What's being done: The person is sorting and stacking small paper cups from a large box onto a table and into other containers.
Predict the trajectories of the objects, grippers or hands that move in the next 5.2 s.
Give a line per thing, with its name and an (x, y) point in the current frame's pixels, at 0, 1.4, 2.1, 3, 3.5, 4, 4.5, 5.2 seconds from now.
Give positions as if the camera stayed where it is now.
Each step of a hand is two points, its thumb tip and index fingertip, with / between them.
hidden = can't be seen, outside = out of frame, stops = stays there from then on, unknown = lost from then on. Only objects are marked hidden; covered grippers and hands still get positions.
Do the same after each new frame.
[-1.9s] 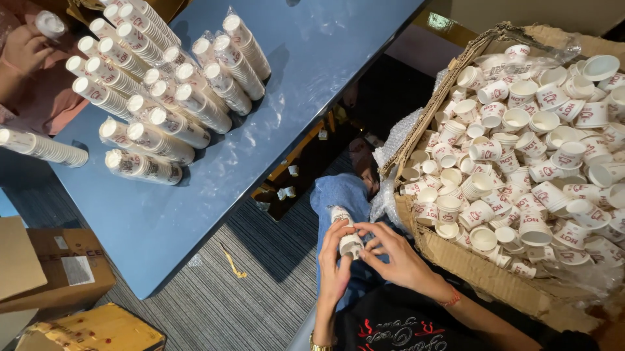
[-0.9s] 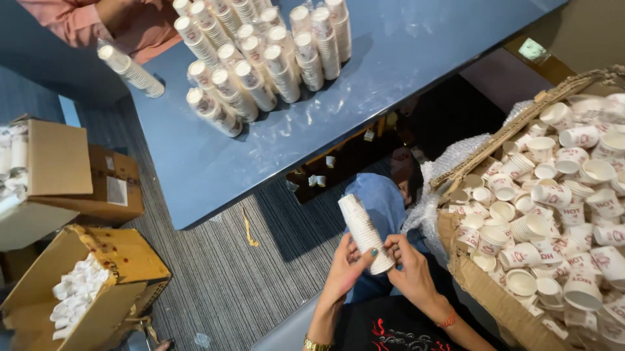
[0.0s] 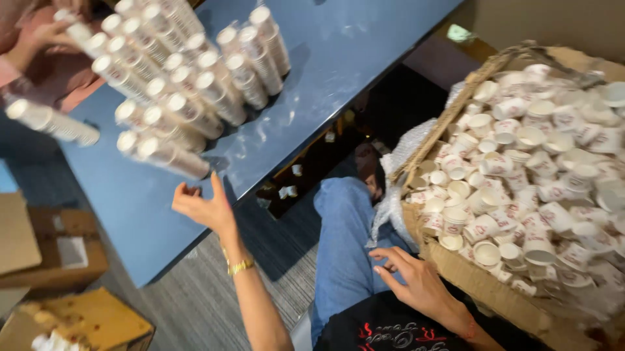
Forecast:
unwrapped stack of paper cups: hidden hidden (476, 222) (471, 225) (456, 235) (457, 235) (461, 228) (476, 232)
white paper cup with red print: hidden (569, 166) (521, 230) hidden hidden hidden hidden hidden
white paper cup with red print: hidden hidden hidden hidden hidden (540, 222) (513, 213) (483, 229)
left hand: (214, 175)/(186, 183) (354, 230)/(347, 217) (472, 233)/(470, 210) (478, 238)/(469, 225) (466, 234)/(457, 226) (466, 239)/(460, 231) (468, 240)/(462, 208) (474, 249)/(481, 214)
right hand: (382, 268)/(379, 252) (556, 172)/(588, 157) (520, 233)/(534, 219) (476, 239)/(507, 201) (535, 196)/(543, 185) (549, 215)/(553, 237) (517, 225)/(533, 231) (472, 238)/(487, 217)

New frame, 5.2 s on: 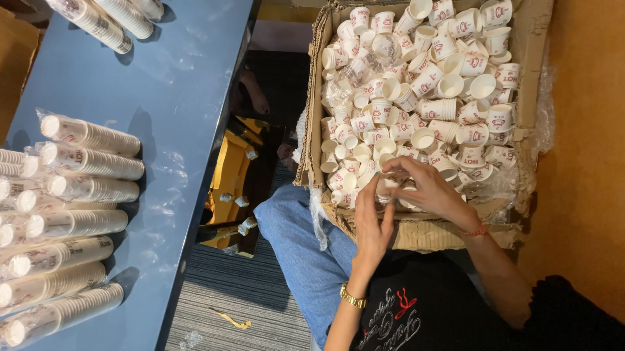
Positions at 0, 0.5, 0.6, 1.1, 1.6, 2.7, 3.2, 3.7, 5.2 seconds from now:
unwrapped stack of paper cups: (384, 192) (374, 192) (373, 192) (389, 209) (389, 202) (379, 212) (383, 215) (382, 213) (381, 208)
white paper cup with red print: hidden (387, 164) (388, 166) (392, 183) (398, 185) hidden hidden hidden hidden
left hand: (391, 207)/(377, 174) (383, 200)/(360, 178) (382, 200)/(359, 179) (397, 218)/(385, 191) (396, 211)/(381, 187) (389, 209)/(373, 194) (394, 216)/(374, 188) (394, 209)/(383, 198) (394, 204)/(380, 193)
right hand: (383, 200)/(385, 172) (381, 177)/(390, 150) (383, 179)/(393, 150) (390, 198)/(390, 169) (400, 193)/(400, 166) (383, 112)/(382, 95) (381, 211)/(367, 186) (444, 103)/(447, 91) (382, 151)/(387, 128)

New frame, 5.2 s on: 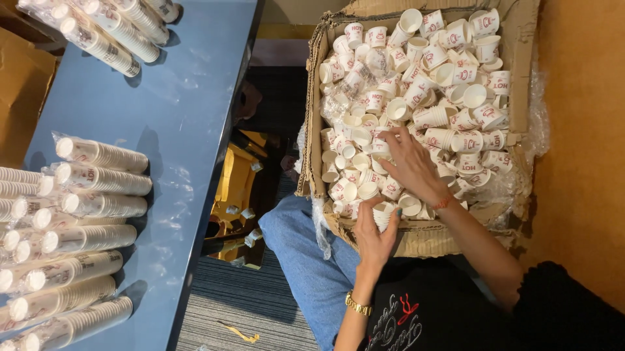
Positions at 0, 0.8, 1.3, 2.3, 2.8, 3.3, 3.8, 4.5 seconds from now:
white paper cup with red print: hidden hidden hidden hidden (429, 139) (422, 150) (407, 191) hidden
left hand: (396, 211)/(381, 200) (405, 215)/(382, 188) (402, 210)/(373, 197) (395, 211)/(376, 199) (395, 212)/(377, 197) (395, 211)/(377, 196) (398, 213)/(374, 189) (391, 214)/(373, 195)
right hand: (382, 159)/(386, 136) (387, 192)/(389, 184) (386, 161)/(384, 156) (408, 123)/(406, 110) (413, 150)/(441, 140) (415, 166)/(433, 137) (401, 192)/(402, 160) (399, 165)/(400, 150)

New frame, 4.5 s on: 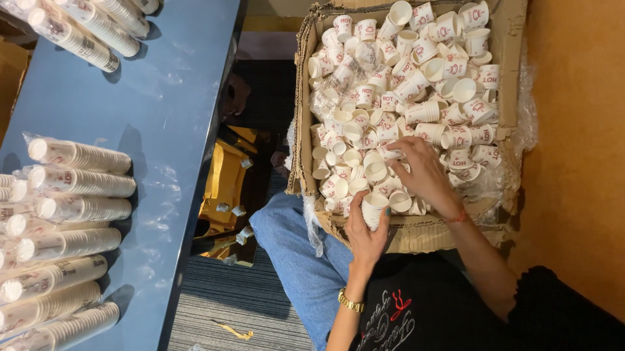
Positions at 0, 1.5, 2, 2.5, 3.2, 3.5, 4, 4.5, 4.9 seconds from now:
unwrapped stack of paper cups: (373, 211) (379, 212) (379, 211) (385, 212) (391, 215) (395, 218) (374, 199) (384, 198) (388, 195)
white paper cup with red print: hidden (402, 151) (400, 167) (390, 185) hidden hidden hidden hidden hidden
white paper cup with red print: hidden hidden hidden hidden hidden hidden (395, 167) (389, 179) hidden
left hand: (384, 209)/(366, 191) (387, 210)/(374, 191) (387, 210)/(374, 189) (400, 215)/(374, 187) (407, 220)/(389, 194) (408, 225)/(400, 203) (388, 202)/(356, 188) (391, 209)/(373, 180) (391, 210)/(378, 182)
right hand: (391, 161)/(393, 146) (410, 175)/(405, 154) (413, 188)/(404, 162) (419, 195)/(402, 180) (415, 196)/(395, 178) (399, 206)/(376, 172) (397, 179)/(399, 151) (389, 174)/(382, 166) (382, 178)/(377, 160)

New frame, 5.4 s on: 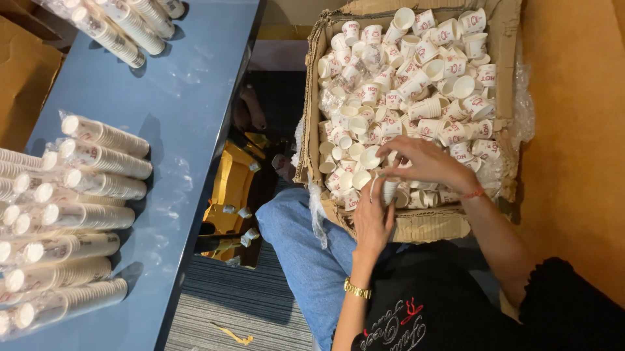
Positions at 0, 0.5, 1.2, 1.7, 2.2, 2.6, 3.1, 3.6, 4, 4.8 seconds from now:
unwrapped stack of paper cups: (389, 191) (386, 190) (384, 188) (388, 178) (389, 181) (389, 182) (387, 180) (387, 180) (385, 183) (382, 186)
white paper cup with red print: hidden hidden (426, 72) (413, 157) (397, 156) hidden hidden hidden hidden hidden
left hand: (392, 202)/(382, 176) (392, 202)/(374, 177) (391, 197)/(370, 169) (392, 195)/(369, 162) (394, 195)/(375, 163) (393, 200)/(380, 167) (390, 197)/(373, 167) (389, 197)/(373, 167) (392, 198)/(368, 168) (391, 198)/(368, 167)
right hand: (388, 173)/(380, 156) (426, 57)/(450, 12) (434, 75)/(426, 66) (420, 144)/(396, 156) (395, 147)/(370, 132) (377, 163)/(361, 148) (397, 112)/(402, 109) (396, 89)/(417, 91) (391, 163)/(383, 161) (387, 112)/(388, 104)

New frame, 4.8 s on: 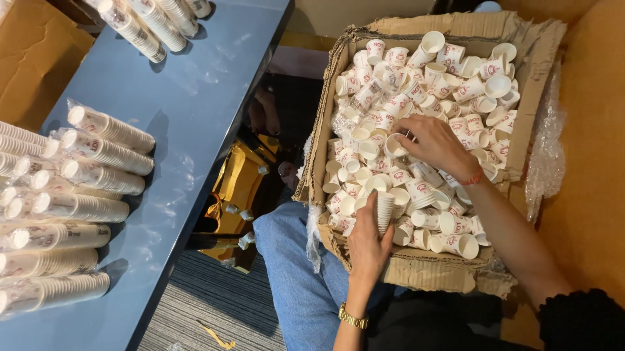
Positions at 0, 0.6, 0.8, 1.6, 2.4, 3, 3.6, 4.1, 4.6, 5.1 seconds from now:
unwrapped stack of paper cups: (384, 212) (386, 212) (392, 210) (382, 211) (378, 209) (383, 212) (386, 209) (380, 201) (384, 206) (168, 242)
white paper cup with red print: (397, 145) (399, 166) (390, 185) hidden hidden hidden hidden hidden hidden hidden
white paper cup with red print: hidden hidden hidden hidden hidden hidden (401, 165) (380, 183) hidden hidden
left hand: (391, 225)/(371, 191) (392, 224)/(372, 191) (399, 226)/(382, 192) (390, 221)/(370, 191) (389, 219)/(367, 190) (392, 222)/(373, 192) (394, 221)/(376, 190) (391, 215)/(363, 185) (399, 211)/(370, 178) (145, 238)/(171, 218)
right hand: (398, 138)/(401, 130) (398, 155)/(394, 150) (382, 197)/(376, 186) (413, 124)/(406, 115) (389, 133)/(387, 128) (393, 153)/(387, 151) (405, 174)/(394, 157) (382, 198)/(364, 180) (409, 231)/(381, 206) (385, 136)/(378, 122)

